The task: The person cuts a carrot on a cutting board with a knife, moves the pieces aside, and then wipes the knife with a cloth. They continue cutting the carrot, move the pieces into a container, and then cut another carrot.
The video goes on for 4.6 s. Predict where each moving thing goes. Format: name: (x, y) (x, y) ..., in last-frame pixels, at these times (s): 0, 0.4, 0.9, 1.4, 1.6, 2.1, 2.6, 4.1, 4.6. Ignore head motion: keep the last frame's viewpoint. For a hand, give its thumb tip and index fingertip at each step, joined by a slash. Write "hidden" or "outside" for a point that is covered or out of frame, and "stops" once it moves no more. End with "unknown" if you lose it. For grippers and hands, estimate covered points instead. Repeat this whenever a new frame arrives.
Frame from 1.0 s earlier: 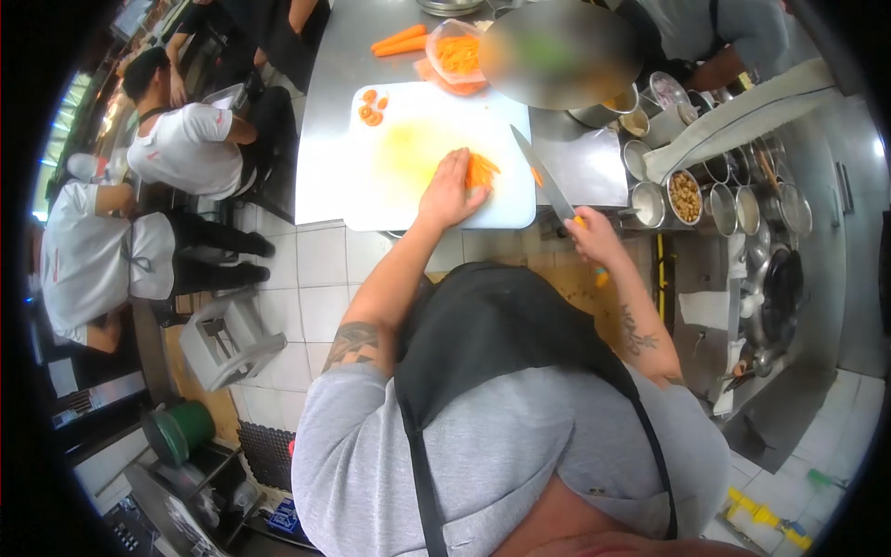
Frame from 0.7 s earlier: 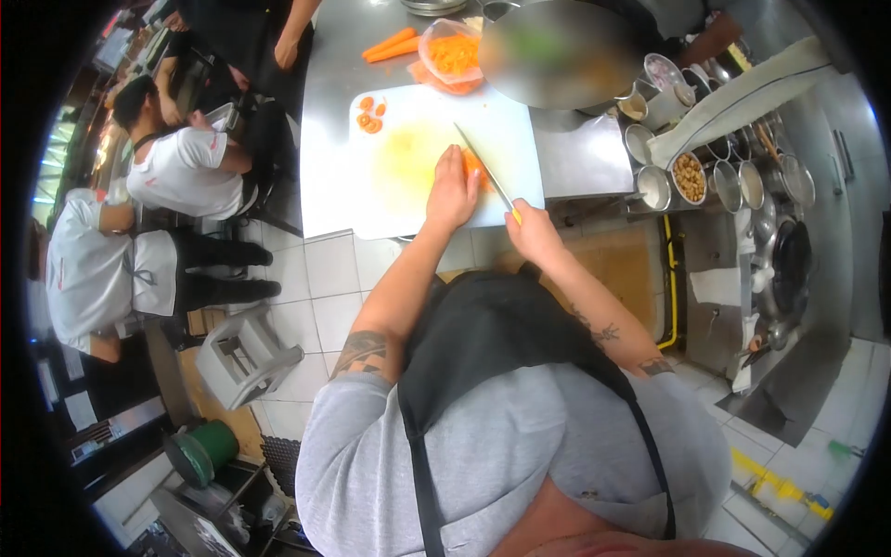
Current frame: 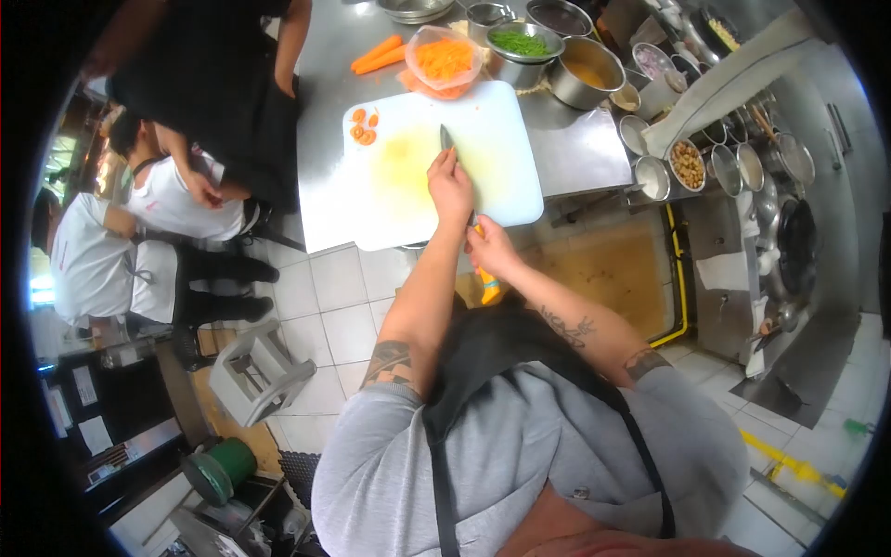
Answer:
chef's knife with yellow handle: (448, 145) (438, 202) (510, 130) (537, 130) (522, 131) (524, 162) (491, 170) (468, 217) (465, 210)
bunch of julienned carrot: (454, 167) (406, 175) (412, 105) hidden hidden hidden hidden hidden hidden
left hand: (458, 168)/(452, 152) (400, 161)/(402, 149) (393, 100)/(403, 84) (439, 28)/(439, 34) (445, 19)/(443, 17) (439, 20)/(439, 8) (390, 194)/(378, 174) (450, 229)/(422, 202) (409, 201)/(380, 183)
right hand: (464, 230)/(466, 229) (453, 240)/(460, 231) (520, 177)/(527, 173) (533, 174)/(543, 167) (523, 172)/(529, 169) (545, 196)/(548, 190) (533, 206)/(524, 193) (494, 236)/(482, 212) (484, 221)/(469, 201)

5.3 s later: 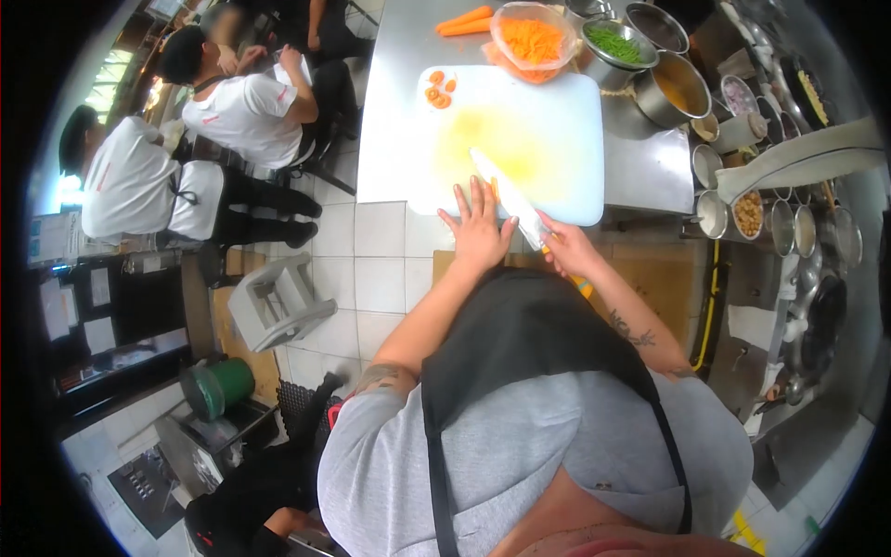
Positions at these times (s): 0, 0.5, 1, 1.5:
chef's knife with yellow handle: (521, 212) (542, 175) (576, 89) (581, 177)
few leftover carrot strips: (494, 188) (512, 129) hidden hidden
left hand: (515, 220)/(484, 185) (527, 190)/(510, 144) (566, 69)/(553, 36) (439, 58)/(441, 49)
right hand: (544, 236)/(538, 213) (555, 193)/(548, 166) (587, 106)/(587, 85) (597, 221)/(596, 223)

